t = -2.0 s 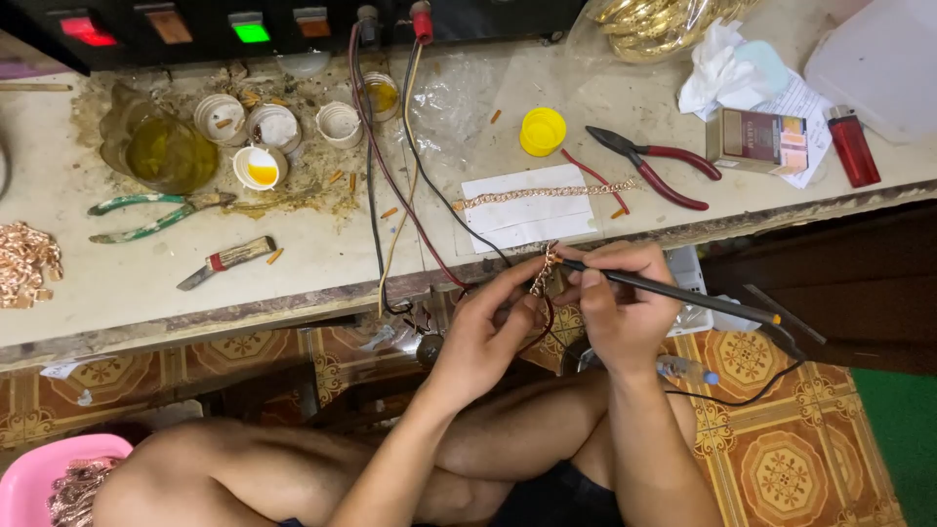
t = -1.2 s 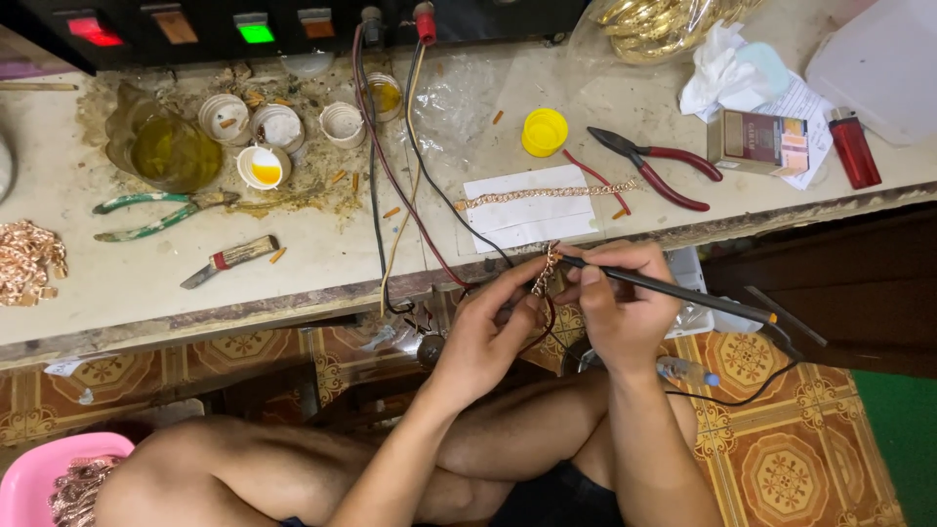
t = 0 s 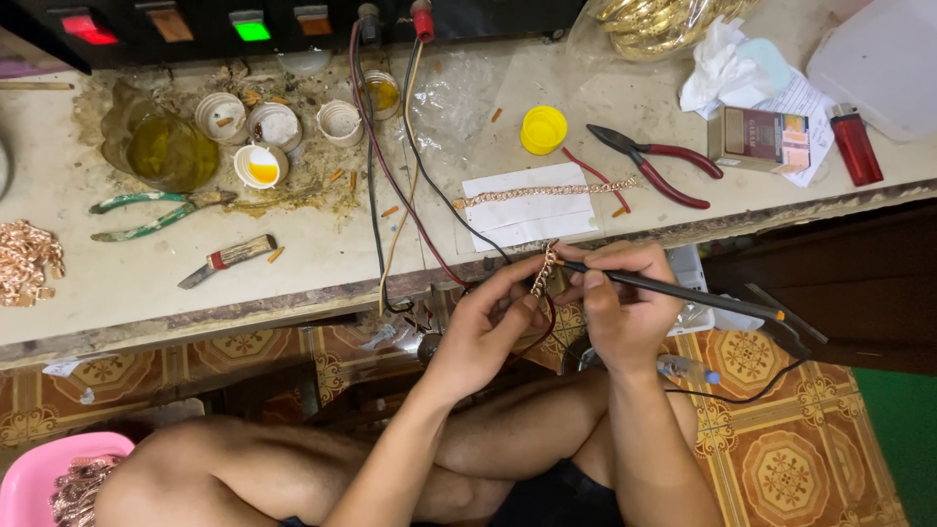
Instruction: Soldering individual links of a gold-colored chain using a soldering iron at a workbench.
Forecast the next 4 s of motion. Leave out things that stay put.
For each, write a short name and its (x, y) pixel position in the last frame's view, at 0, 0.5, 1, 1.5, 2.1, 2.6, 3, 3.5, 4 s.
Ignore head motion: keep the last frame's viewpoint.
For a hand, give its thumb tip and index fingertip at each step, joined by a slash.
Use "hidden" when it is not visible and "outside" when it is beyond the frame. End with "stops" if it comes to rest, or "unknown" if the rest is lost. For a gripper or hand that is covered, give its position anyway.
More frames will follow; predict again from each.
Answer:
black soldering pen: (671, 290) (669, 288) (667, 289) (670, 289) (671, 289) (669, 289) (661, 287) (651, 199) (284, 122)
left hand: (526, 304)/(545, 259) (526, 303)/(545, 257) (528, 303)/(544, 257) (527, 303)/(543, 257) (527, 303)/(543, 257) (525, 304)/(541, 258) (526, 302)/(545, 255) (532, 303)/(544, 256) (530, 285)/(537, 267)
right hand: (589, 266)/(590, 267) (589, 264)/(591, 265) (587, 266)/(589, 265) (590, 266)/(591, 265) (587, 267)/(590, 268) (590, 265)/(591, 264) (586, 264)/(590, 263) (551, 169)/(555, 150) (231, 164)/(245, 155)

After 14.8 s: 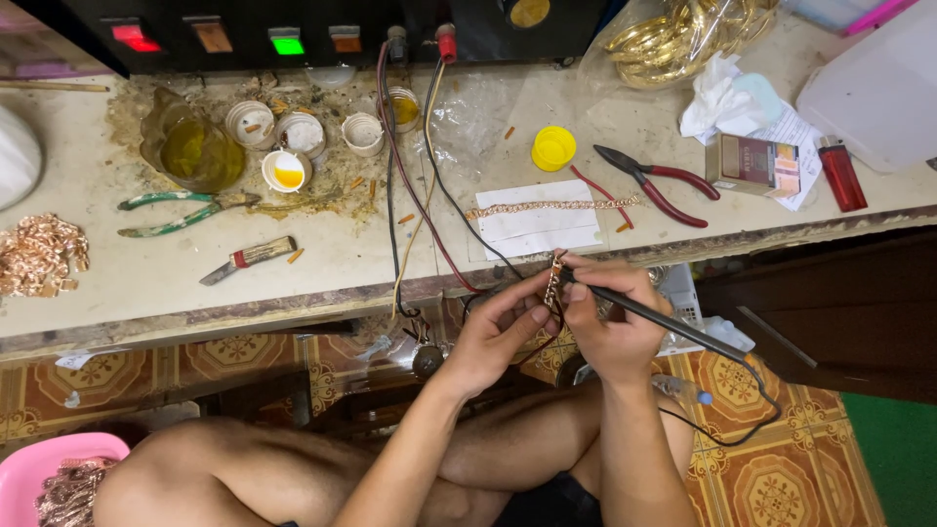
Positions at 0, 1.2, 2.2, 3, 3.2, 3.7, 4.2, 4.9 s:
black soldering pen: (654, 315) (742, 222) (616, 363) (636, 287) (613, 284) (625, 273) (697, 295) (718, 379)
gold-colored link chain: (553, 281) (552, 286) (554, 271) (536, 299) (532, 300) (495, 289) (497, 291) (513, 356)
crumpled white tissue: (714, 97) (710, 163) (549, 305) (672, 114) stops
left hand: (542, 314)/(552, 269) (544, 319)/(552, 273) (549, 322)/(552, 282) (518, 342)/(523, 321) (508, 345)/(512, 330) (448, 333)/(450, 305) (405, 335)/(409, 317) (372, 402)/(366, 397)
right hand: (573, 278)/(580, 279) (705, 175)/(727, 168) (556, 316)/(569, 297) (589, 274)/(579, 261) (576, 273)/(558, 253) (572, 263)/(569, 247) (600, 280)/(636, 272) (623, 344)/(664, 344)

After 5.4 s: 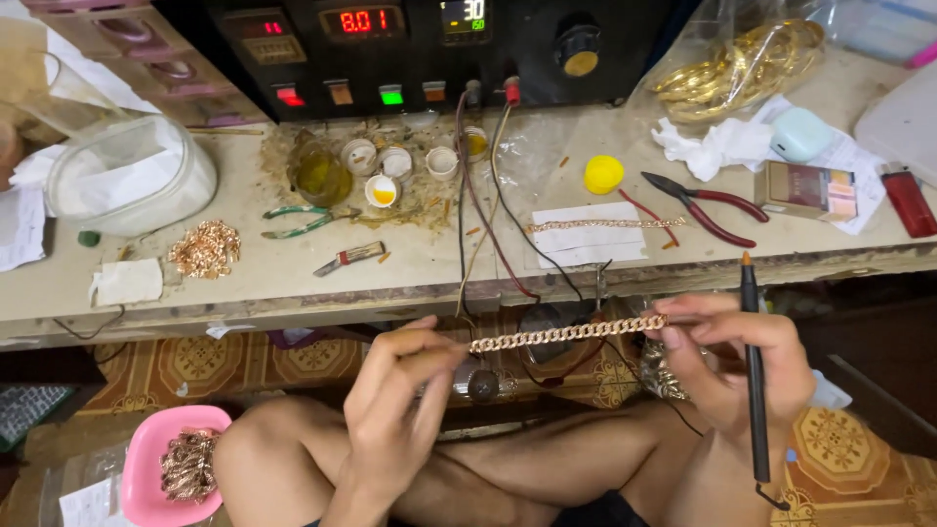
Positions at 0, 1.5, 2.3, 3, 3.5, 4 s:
black soldering pen: (756, 369) (765, 387) (742, 280) (736, 273) (714, 264) (719, 266)
gold-colored link chain: (567, 334) (506, 351) (652, 235) (656, 204) (613, 210) (656, 210)
short red wire: (649, 214) (649, 214) (649, 214) (649, 214) (649, 214) (675, 202)
left hand: (452, 362)/(457, 353) (433, 381)/(435, 388) (517, 258)/(536, 257) (504, 248)/(534, 238) unknown
right hand: (667, 338)/(707, 337) (676, 363)/(710, 358) (692, 247)/(700, 247) (698, 238)/(699, 226) (682, 239)/(687, 227) (709, 234)/(723, 223)

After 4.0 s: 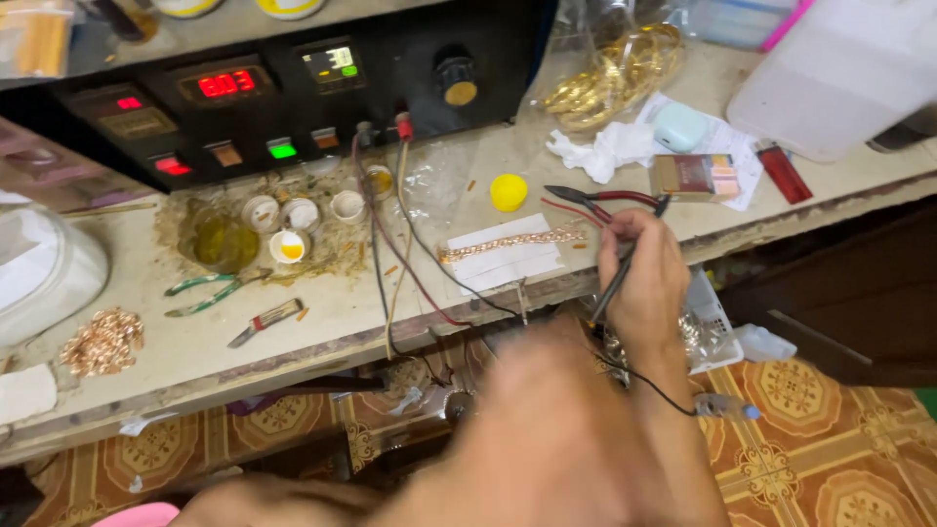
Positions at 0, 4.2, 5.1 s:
black soldering pen: (625, 263) (634, 321) (520, 375)
gold-colored link chain: hidden outside (381, 398)
short red wire: (575, 209) hidden (678, 171)
left hand: (679, 237)/(590, 396) outside (260, 441)/(286, 427)
right hand: (611, 235)/(620, 223) (625, 251)/(622, 262) (461, 385)/(459, 368)

